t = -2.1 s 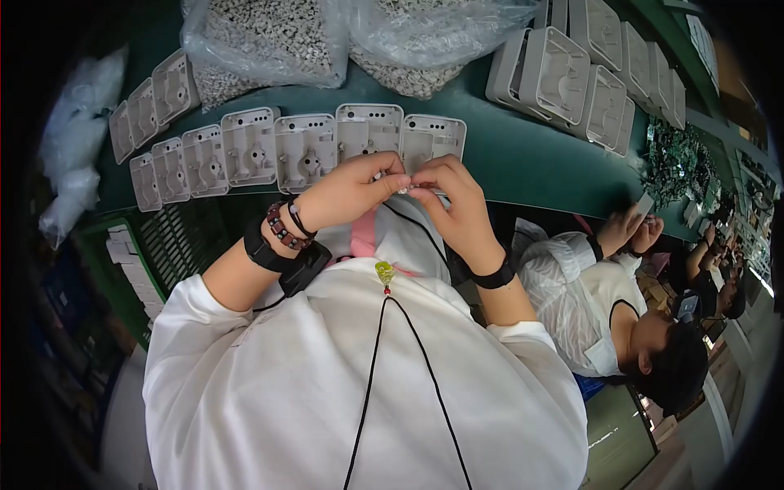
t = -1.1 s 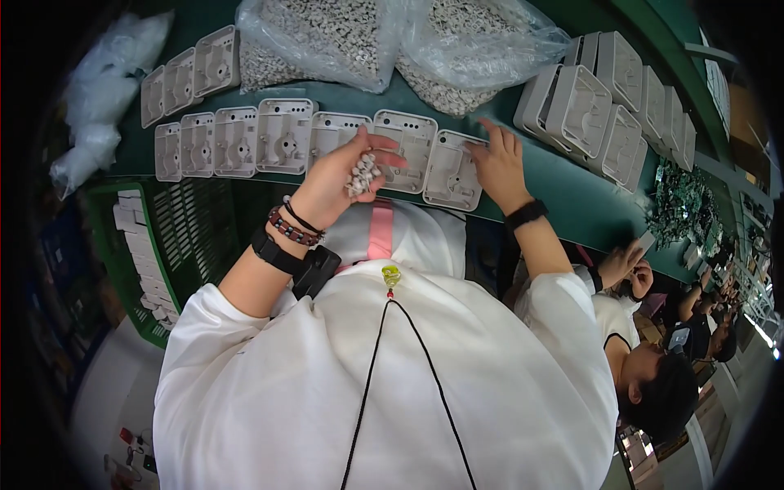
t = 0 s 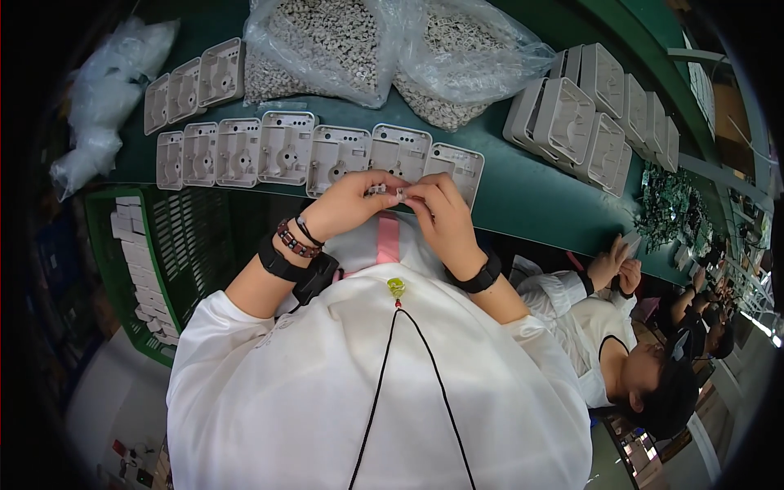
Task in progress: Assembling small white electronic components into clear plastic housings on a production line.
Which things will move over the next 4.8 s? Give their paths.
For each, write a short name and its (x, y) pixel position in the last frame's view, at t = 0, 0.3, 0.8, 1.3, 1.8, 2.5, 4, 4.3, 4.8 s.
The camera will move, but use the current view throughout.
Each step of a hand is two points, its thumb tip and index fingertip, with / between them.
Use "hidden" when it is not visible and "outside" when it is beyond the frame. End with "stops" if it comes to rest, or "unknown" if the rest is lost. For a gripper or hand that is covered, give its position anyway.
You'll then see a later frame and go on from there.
handful of small white plastic parts: (379, 190) (353, 180) (329, 172) hidden hidden (299, 186) hidden hidden (237, 165)
left hand: (396, 196)/(404, 189) (376, 186)/(384, 175) (335, 165)/(348, 167) (337, 172)/(348, 178) (286, 148)/(305, 152) (291, 144)/(322, 160) (278, 151)/(284, 153) (279, 158)/(281, 166) (239, 140)/(251, 140)
right hand: (412, 202)/(414, 194) (413, 174)/(417, 168) (417, 143)/(419, 139) (348, 181)/(345, 171) (360, 139)/(360, 136) (312, 181)/(299, 163) (278, 157)/(281, 143) (279, 163)/(279, 152) (315, 124)/(316, 123)

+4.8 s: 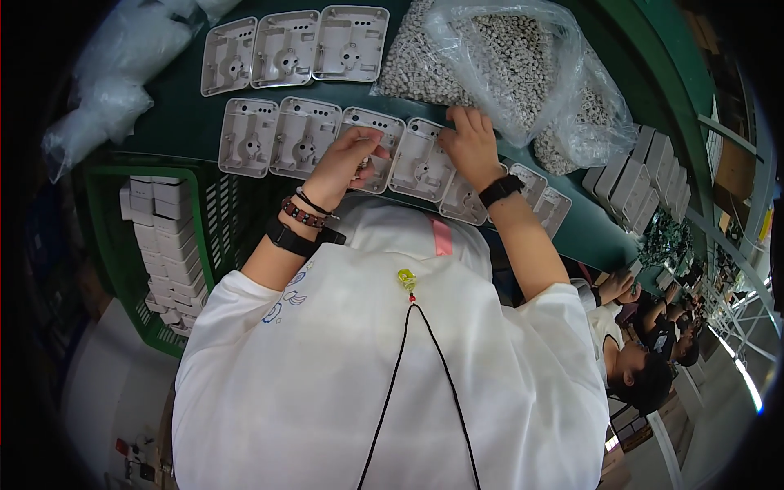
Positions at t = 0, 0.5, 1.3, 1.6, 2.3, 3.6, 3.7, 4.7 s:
handful of small white plastic parts: (364, 165) (367, 163) (353, 148) (330, 162) hidden hidden hidden (207, 143)
left hand: (376, 139)/(382, 139) (367, 127)/(381, 138) (345, 142)/(357, 153) (350, 168)/(348, 167) (317, 144)/(321, 148) (368, 180)/(386, 200) (365, 180)/(384, 200) (207, 140)/(213, 120)
right hand: (446, 138)/(447, 137) (441, 141)/(438, 130) (366, 138)/(368, 130) (352, 157)/(353, 149) (393, 136)/(396, 128) (395, 194)/(395, 186) (391, 196)/(392, 188) (336, 119)/(336, 111)

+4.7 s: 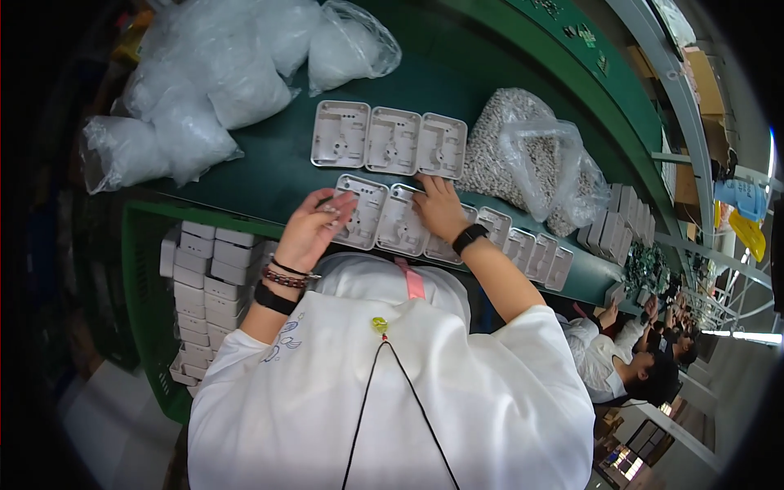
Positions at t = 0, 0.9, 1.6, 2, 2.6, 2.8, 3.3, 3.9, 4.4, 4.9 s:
handful of small white plastic parts: (328, 211) (340, 240) (319, 209) hidden hidden hidden hidden hidden (335, 191) (400, 190)
left hand: (332, 207)/(335, 191) (360, 255)/(343, 232) (351, 211)/(337, 195) (346, 197)/(343, 181) (339, 212)/(329, 203) (343, 201)/(331, 196) (365, 211)/(361, 205) (326, 190)/(326, 185) (344, 192)/(346, 167) (398, 173)/(409, 176)
right hand: (420, 207)/(420, 200) (355, 245)/(354, 238) (379, 192)/(381, 189) (381, 188)/(381, 183) (366, 176)/(366, 171) (375, 181)/(377, 173) (367, 218)/(371, 208) (375, 195)/(376, 192) (380, 198)/(375, 184) (412, 196)/(413, 182)

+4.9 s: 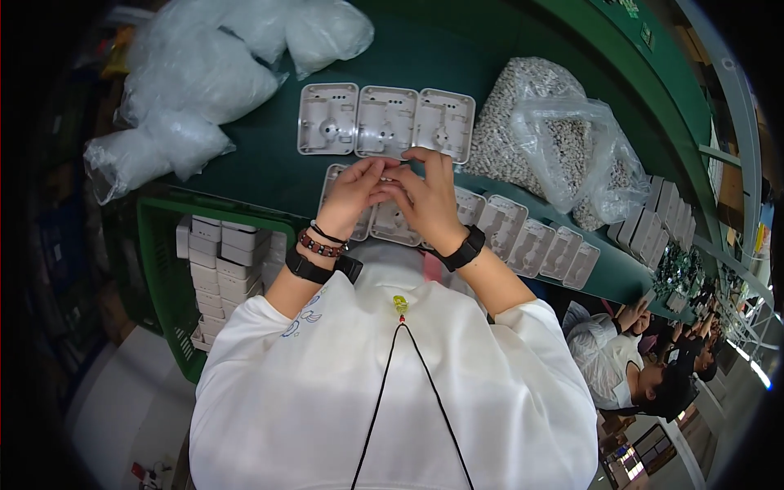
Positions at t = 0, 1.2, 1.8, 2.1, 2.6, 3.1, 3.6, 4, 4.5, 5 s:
few small white plastic parts: hidden hidden hidden hidden hidden (565, 139) (537, 160) (449, 160) (403, 160) (340, 160)
left hand: (380, 161)/(396, 162) (418, 130)/(422, 99) (452, 128)/(448, 107) (450, 132)/(446, 112) (443, 131)/(443, 107) (445, 134)/(446, 123) (476, 157)/(474, 144) (432, 151)/(430, 151) (400, 154)/(402, 155) (369, 161)/(357, 161)
right hand: (395, 187)/(394, 173) (454, 115)/(452, 110) (562, 144)/(561, 133) (574, 149)/(574, 140) (539, 139)/(540, 132) (562, 135)/(565, 133) (534, 145)/(534, 144) (449, 154)/(446, 150) (402, 137)/(398, 136) (374, 157)/(373, 151)

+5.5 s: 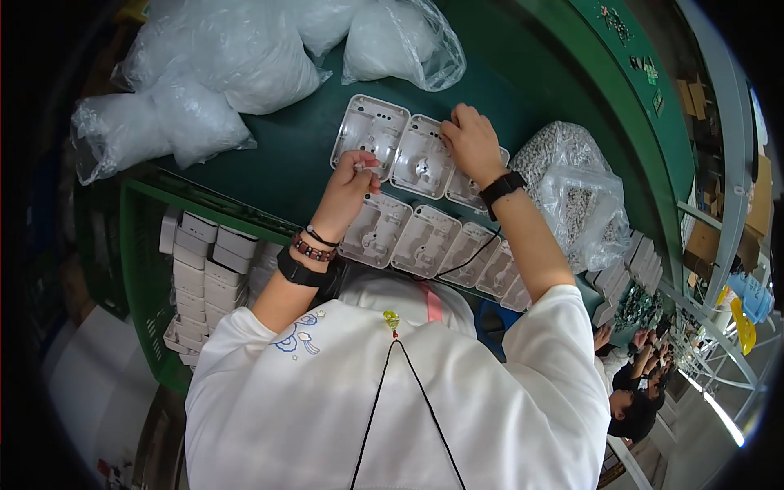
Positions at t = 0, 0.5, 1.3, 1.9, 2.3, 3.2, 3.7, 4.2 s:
left hand: (374, 165)/(374, 160) (368, 178)/(367, 167) (363, 207)/(376, 170) (295, 160)/(299, 148) (297, 184)/(302, 175) (365, 111)/(358, 98) (354, 114)/(355, 96) (522, 243)/(529, 236)
right hand: (446, 136)/(449, 133) (443, 140)/(442, 134) (386, 208)/(373, 201) (392, 119)/(395, 117) (389, 118)/(391, 112) (592, 307)/(594, 301) (589, 216)/(591, 211) (591, 201)/(593, 194)

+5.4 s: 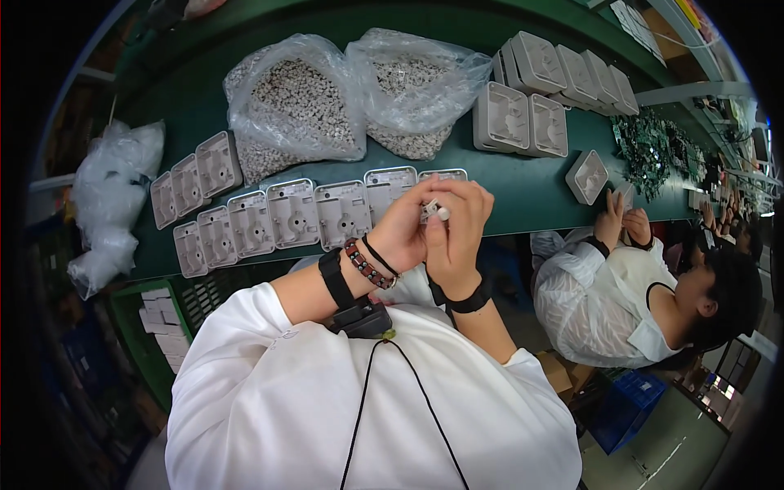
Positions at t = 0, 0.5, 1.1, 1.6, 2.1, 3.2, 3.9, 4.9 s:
handful of small white plastic buttons: (434, 212) (416, 204) (404, 225) (421, 215) hidden (370, 222) (354, 221) (357, 214)
left hand: (430, 174)/(446, 190) (430, 203)/(428, 202) (423, 222)/(423, 226) (425, 221)/(433, 226) (406, 226)/(424, 204) (365, 189)/(382, 226) (374, 209)/(379, 205) (378, 206)/(376, 215)
right hand: (434, 214)/(435, 196) (446, 206)/(437, 181) (437, 216)/(425, 199) (449, 204)/(442, 197) (444, 184)/(434, 182) (371, 225)/(373, 208) (399, 205)/(390, 202) (382, 210)/(383, 201)

